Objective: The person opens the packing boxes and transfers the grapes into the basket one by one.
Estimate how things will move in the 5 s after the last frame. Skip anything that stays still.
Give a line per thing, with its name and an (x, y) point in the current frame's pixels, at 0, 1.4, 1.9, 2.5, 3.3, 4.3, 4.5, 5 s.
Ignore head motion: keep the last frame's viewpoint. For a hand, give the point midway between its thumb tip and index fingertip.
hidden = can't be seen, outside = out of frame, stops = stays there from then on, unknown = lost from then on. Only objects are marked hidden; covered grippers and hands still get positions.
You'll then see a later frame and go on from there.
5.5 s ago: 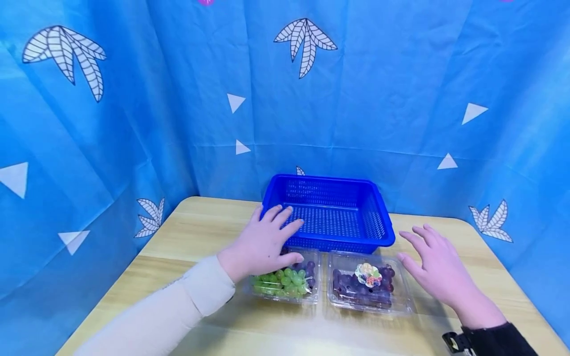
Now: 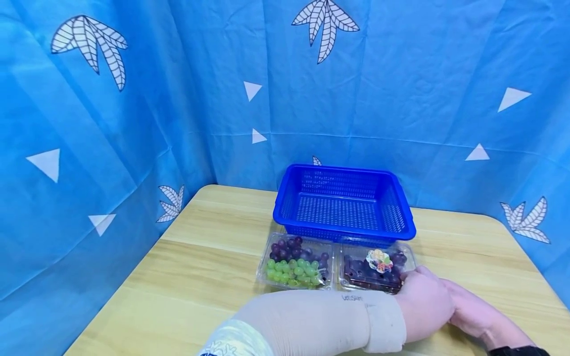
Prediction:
left hand: (430, 304) (423, 305) (394, 292) (358, 278) (356, 280) (369, 274) (369, 257) (363, 248)

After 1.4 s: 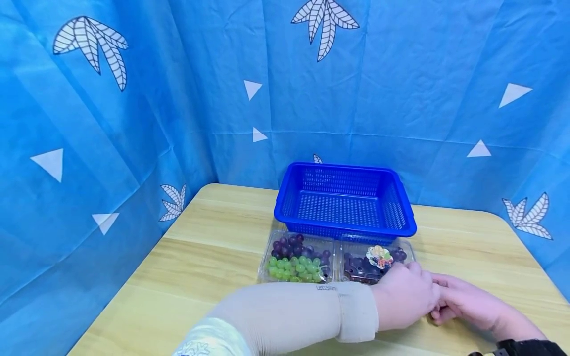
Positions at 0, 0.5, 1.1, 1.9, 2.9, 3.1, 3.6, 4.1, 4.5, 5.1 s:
left hand: (424, 302) (395, 289) (359, 275) (357, 277) (370, 271) (370, 254) (364, 245) (365, 234) (358, 221) (356, 216)

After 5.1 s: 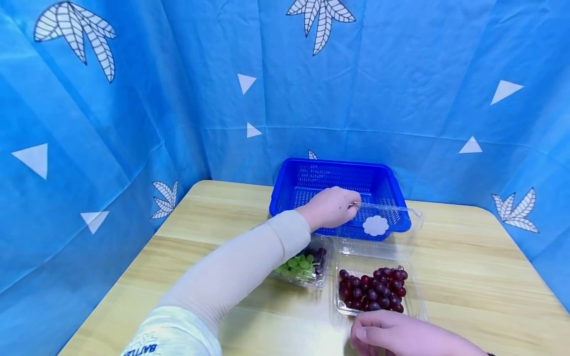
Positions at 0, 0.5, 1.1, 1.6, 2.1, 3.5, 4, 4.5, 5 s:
clear plastic clamshell box with sticker: (377, 265) (381, 266) (365, 265) stops
left hand: (352, 212) (352, 213) (337, 200) (278, 177) stops
right hand: (357, 340) (371, 320) (369, 274) (363, 273) (365, 289) (362, 288) (361, 286) (365, 291) (366, 286)

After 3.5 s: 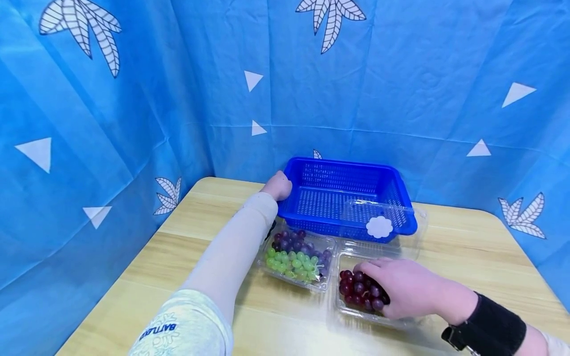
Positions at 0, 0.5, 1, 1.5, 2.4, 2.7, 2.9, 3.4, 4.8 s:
bunch of dark red grapes: (371, 292) (373, 287) (377, 294) (377, 286) (393, 195) (393, 167) (391, 168) (378, 187) (363, 203)
right hand: (367, 291) (366, 289) (371, 294) (373, 290) (381, 185) (384, 157) (384, 156) (375, 175) (369, 181)

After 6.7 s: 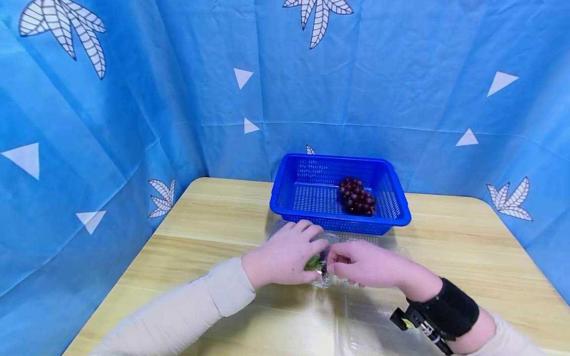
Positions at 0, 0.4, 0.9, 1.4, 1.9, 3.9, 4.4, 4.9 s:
clear plastic clamshell box with sticker: (379, 304) (379, 304) (379, 304) (379, 304) (379, 304) (429, 265) (436, 263) (436, 263)
left hand: (322, 260) (325, 270) (327, 263) (329, 262) (334, 256) (334, 259) (331, 258) (325, 247)
right hand: (328, 272) (338, 284) (334, 279) (334, 275) (334, 270) (406, 244) (334, 281) (333, 263)

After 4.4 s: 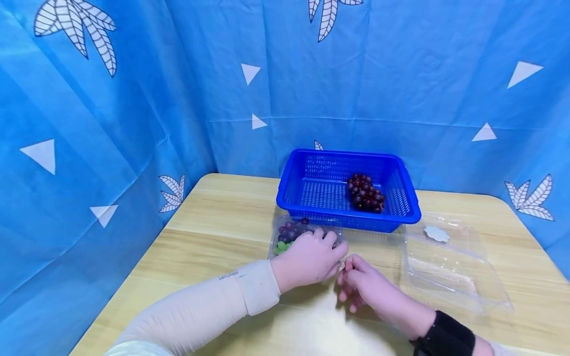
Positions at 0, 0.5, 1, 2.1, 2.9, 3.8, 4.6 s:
bunch of green grapes: (284, 247) (284, 247) (284, 247) (284, 247) (290, 269) (291, 277) (323, 173)
left hand: (338, 255) (332, 244) (285, 213) (277, 186) (285, 167) stops
right hand: (341, 278) (340, 260) (346, 259) (339, 276) (290, 274) (303, 274) (340, 172)

